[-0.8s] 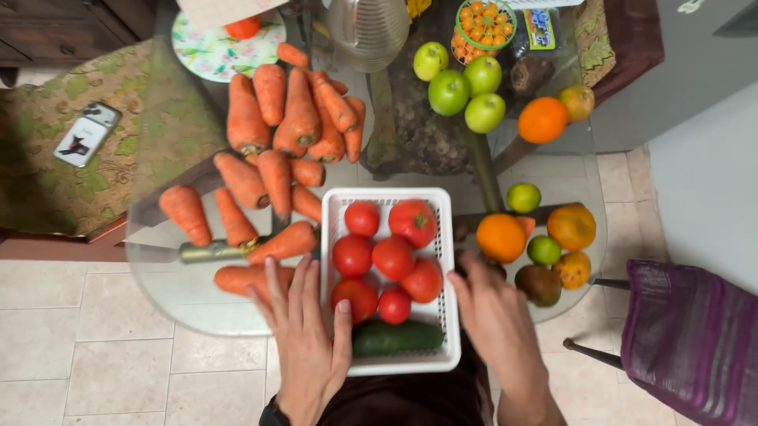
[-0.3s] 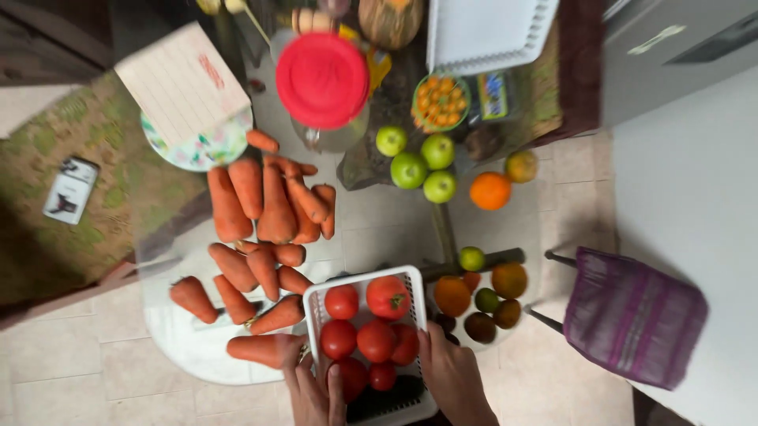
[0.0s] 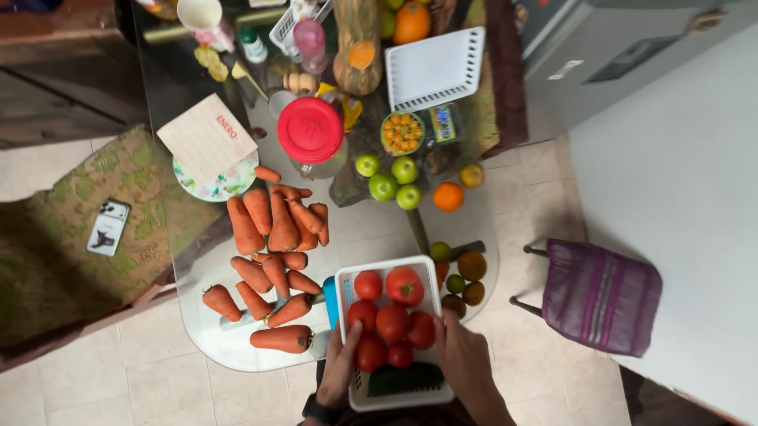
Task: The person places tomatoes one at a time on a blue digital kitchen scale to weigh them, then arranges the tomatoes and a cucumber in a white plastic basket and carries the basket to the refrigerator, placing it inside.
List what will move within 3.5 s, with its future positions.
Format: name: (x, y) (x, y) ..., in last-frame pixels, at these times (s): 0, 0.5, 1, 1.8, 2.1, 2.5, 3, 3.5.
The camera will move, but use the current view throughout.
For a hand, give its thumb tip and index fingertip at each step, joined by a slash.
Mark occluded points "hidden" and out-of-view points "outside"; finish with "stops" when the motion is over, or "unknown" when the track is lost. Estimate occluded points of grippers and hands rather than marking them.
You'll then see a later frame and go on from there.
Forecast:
white plastic basket of tomatoes and cucumber: (392, 333) (423, 299) (517, 228) (586, 239) (601, 239) (610, 187) (553, 127) (553, 62)
gray lower refrigerator door: (598, 59) (598, 59) (598, 59) (657, 78) (725, 111) stops
left hand: (357, 321)/(360, 305) (373, 281)/(387, 267) (475, 236)/(473, 219) (547, 262)/(532, 237) (563, 256)/(550, 238) (595, 199)/(580, 186) (546, 133)/(524, 129) (538, 170)/(524, 165)
right hand: (435, 323)/(439, 321) (471, 290)/(472, 292) (606, 50)/(626, 23) (681, 135)/(681, 103) (691, 268)/(658, 266) (640, 233)/(627, 231) (556, 159)/(557, 164) (548, 84)/(547, 84)

